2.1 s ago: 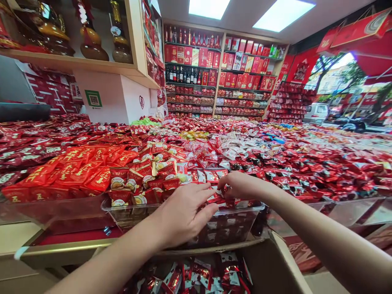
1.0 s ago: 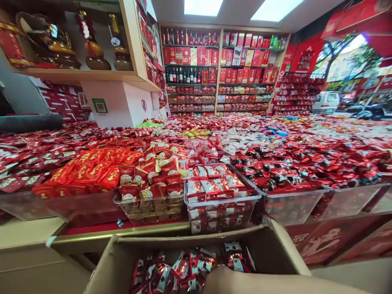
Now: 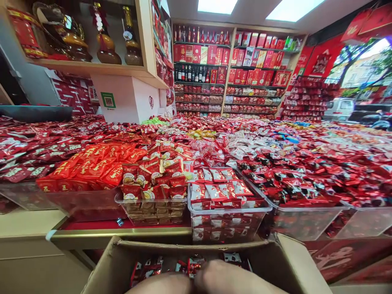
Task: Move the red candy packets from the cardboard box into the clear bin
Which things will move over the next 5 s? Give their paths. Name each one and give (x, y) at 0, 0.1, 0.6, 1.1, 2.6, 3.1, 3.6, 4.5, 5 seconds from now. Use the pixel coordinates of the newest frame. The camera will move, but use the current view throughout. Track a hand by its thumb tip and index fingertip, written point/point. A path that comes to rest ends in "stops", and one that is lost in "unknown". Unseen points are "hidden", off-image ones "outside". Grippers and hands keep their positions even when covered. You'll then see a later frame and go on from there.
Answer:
red and white candy packet: hidden (201, 271) (195, 266) (189, 249) (197, 168) (199, 171) (201, 174) stops
red and white candy packet: hidden hidden hidden hidden hidden hidden hidden (187, 243) (185, 229)
right hand: (209, 291)/outside (216, 280)/(207, 282) (206, 246)/(212, 251) (211, 288)/(197, 284) (200, 174)/(202, 175) (198, 177)/(198, 179) (187, 276)/(186, 269) (204, 243)/(192, 241) (200, 237)/(197, 227)

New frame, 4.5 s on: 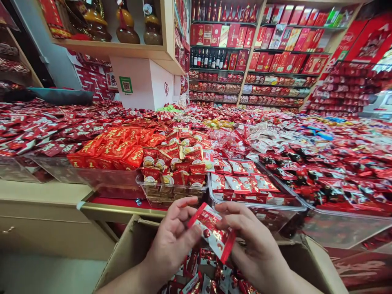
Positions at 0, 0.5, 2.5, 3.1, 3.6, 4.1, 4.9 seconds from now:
red and white candy packet: (213, 232) (210, 218) hidden (239, 165) stops
red and white candy packet: hidden hidden hidden hidden (215, 247) (224, 231) (230, 237)
red and white candy packet: hidden hidden hidden hidden (209, 273) (188, 235) hidden
left hand: (198, 222)/(198, 201) (198, 220)/(189, 193) unknown
right hand: (229, 235)/(219, 232) (225, 228)/(224, 218) (228, 190)/(220, 189) unknown

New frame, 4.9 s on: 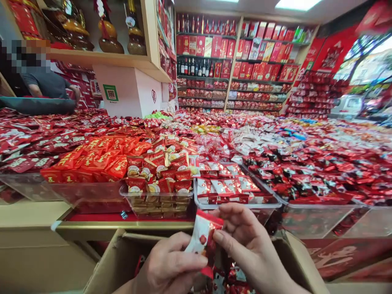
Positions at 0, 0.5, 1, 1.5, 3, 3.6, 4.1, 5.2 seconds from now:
red and white candy packet: (205, 239) (230, 154) (226, 162) (229, 167) (229, 167) (229, 167) hidden hidden
red and white candy packet: hidden hidden hidden hidden (215, 217) (239, 162) hidden hidden
left hand: (195, 269)/(210, 260) (196, 272)/(204, 245) (202, 277)/(213, 256) (194, 259)/(204, 243) (178, 246)/(188, 225) (193, 255)/(203, 240) (198, 260)/(208, 247) (196, 262)/(211, 248)
right hand: (217, 232)/(221, 212) (237, 160)/(235, 151) (226, 163)/(228, 163) (221, 161)/(217, 159) (233, 220)/(222, 213) (246, 165)/(243, 168) (227, 173)/(225, 162) (210, 172)/(207, 163)

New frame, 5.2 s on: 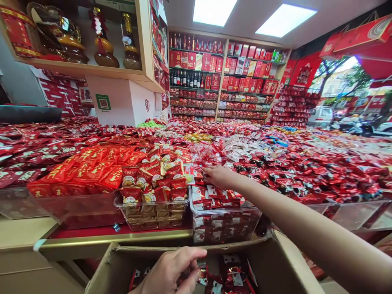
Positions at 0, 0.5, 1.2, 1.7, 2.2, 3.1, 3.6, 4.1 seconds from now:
red and white candy packet: hidden hidden (206, 256) (211, 244) (202, 249) (205, 188) hidden hidden
red and white candy packet: hidden hidden (209, 293) outside outside (193, 275) (193, 271) (193, 251)
right hand: (205, 180)/(202, 171) (197, 223)/(195, 220) (213, 257)/(200, 248) (214, 241)/(209, 224) (214, 266)/(206, 273) (204, 195)/(202, 197) (205, 185)/(204, 189) (202, 260)/(201, 248)

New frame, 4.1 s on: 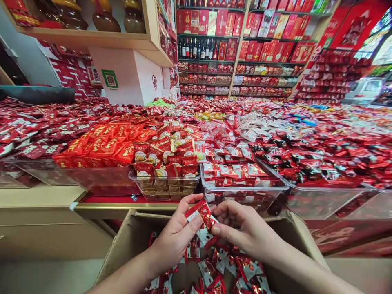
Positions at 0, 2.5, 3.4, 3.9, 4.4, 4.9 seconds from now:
red and white candy packet: hidden (219, 230) (217, 221) (246, 161) (240, 163) hidden
red and white candy packet: hidden hidden (216, 263) (210, 252) (212, 252) (212, 248)
left hand: (205, 215)/(203, 197) (208, 279)/(208, 267) (217, 226)/(219, 245) (211, 220)/(215, 231) (216, 232)/(216, 245) (212, 224)/(214, 236)
right hand: (212, 230)/(211, 219) (227, 222)/(227, 219) (223, 229)/(226, 220) (251, 163)/(259, 164) (243, 162)/(249, 167) (228, 166)/(221, 168)

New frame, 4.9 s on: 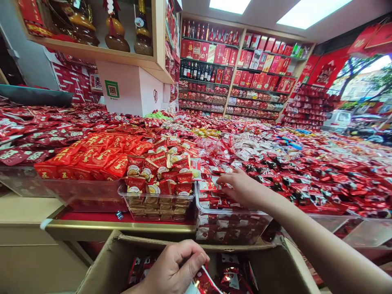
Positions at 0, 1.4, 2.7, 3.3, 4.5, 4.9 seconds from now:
red and white candy packet: (204, 283) (254, 188) stops
red and white candy packet: hidden hidden hidden (217, 239) (213, 257) (220, 244)
red and white candy packet: hidden hidden hidden outside (209, 293) outside
left hand: (205, 253)/(207, 267) (205, 282)/(219, 276) outside outside/(218, 278) (221, 280)/(219, 275) (216, 273)/(219, 264)
right hand: (222, 186)/(216, 187) (261, 183)/(260, 188) outside (224, 241)/(220, 220) (237, 270)/(210, 273) (224, 235)/(217, 219)

